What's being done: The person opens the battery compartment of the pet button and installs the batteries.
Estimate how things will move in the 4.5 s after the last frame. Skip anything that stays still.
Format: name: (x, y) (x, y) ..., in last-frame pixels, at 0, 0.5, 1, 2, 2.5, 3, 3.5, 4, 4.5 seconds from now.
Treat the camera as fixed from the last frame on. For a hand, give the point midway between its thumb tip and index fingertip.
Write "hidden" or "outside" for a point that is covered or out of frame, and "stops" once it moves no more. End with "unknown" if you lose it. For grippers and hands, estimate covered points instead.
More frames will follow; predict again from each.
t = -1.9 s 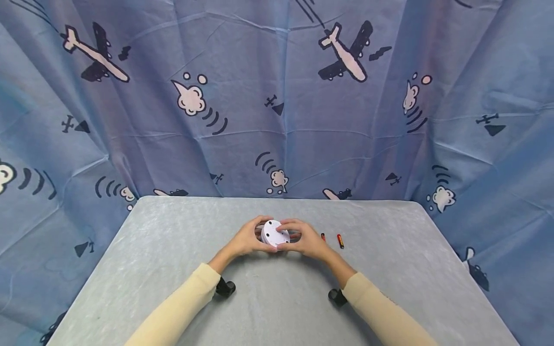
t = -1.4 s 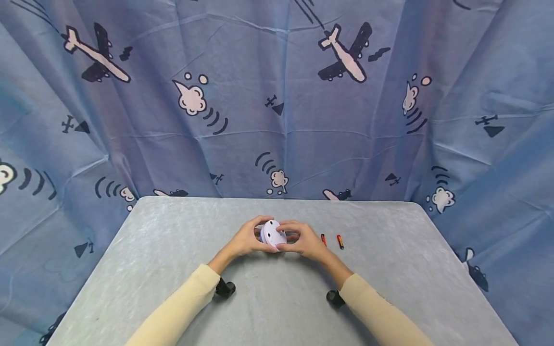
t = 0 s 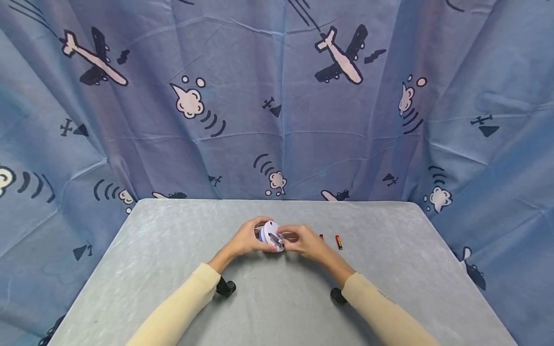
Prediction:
white battery cover: (280, 237) (278, 239) (278, 238) (310, 245) (319, 255) (316, 261) stops
right hand: (289, 238) (292, 238) (289, 240) (320, 248) (333, 260) (338, 257) (338, 243) (333, 239) (330, 241)

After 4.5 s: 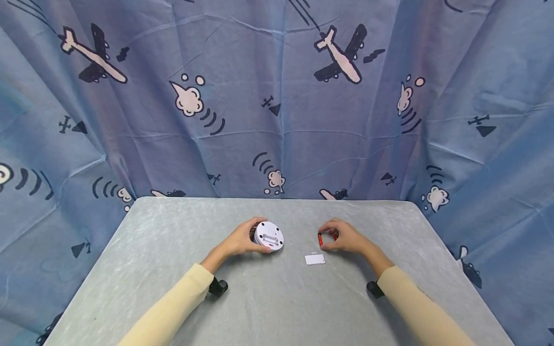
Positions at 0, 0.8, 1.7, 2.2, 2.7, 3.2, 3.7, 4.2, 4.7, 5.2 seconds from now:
red and black battery: (320, 239) (318, 235) (296, 235) (298, 237) (290, 236) (281, 237) (276, 239) stops
right hand: (329, 239) (326, 235) (305, 236) (307, 237) (299, 236) (290, 237) (284, 239) stops

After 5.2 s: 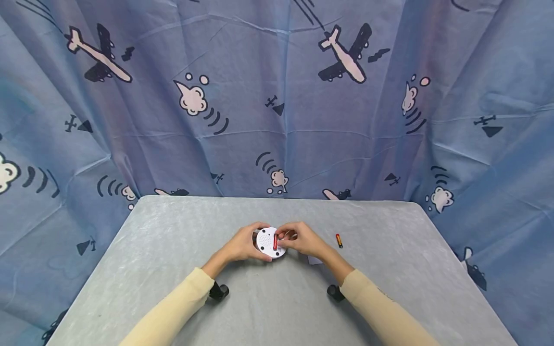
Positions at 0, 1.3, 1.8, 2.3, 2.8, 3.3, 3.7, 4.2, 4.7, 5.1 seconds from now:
red and black battery: (339, 240) (339, 240) (339, 240) (339, 240) (339, 240) (339, 240) (340, 240) (329, 235) (301, 236) (284, 240)
right hand: (286, 239) (285, 243) (285, 243) (325, 230) (357, 242) (347, 240) (346, 241) (337, 237) (309, 239) (291, 242)

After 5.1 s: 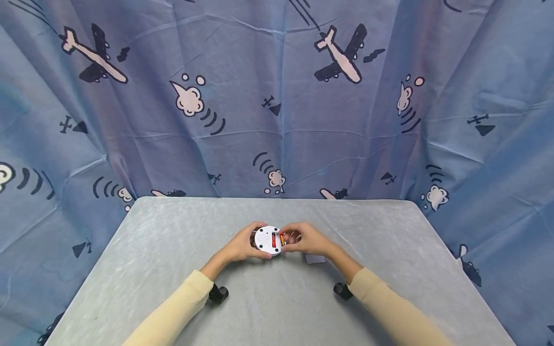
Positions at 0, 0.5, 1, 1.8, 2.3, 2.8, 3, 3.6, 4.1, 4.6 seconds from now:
right hand: (289, 242) (286, 243) (288, 242) (287, 238) (288, 238) (288, 238) (288, 237) (289, 237) (300, 239) (321, 246)

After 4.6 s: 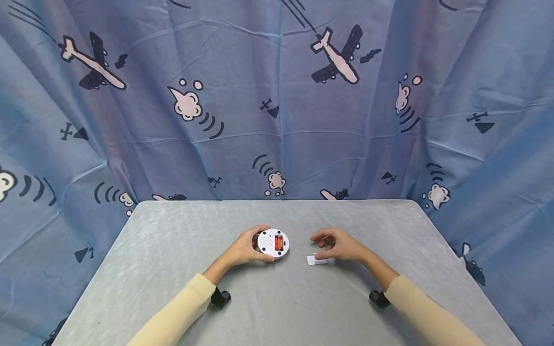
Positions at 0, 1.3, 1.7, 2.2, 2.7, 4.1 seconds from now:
white battery cover: (317, 259) (316, 259) (317, 259) (317, 258) (317, 258) (278, 237)
right hand: (322, 248) (324, 259) (325, 258) (326, 258) (328, 255) (289, 235)

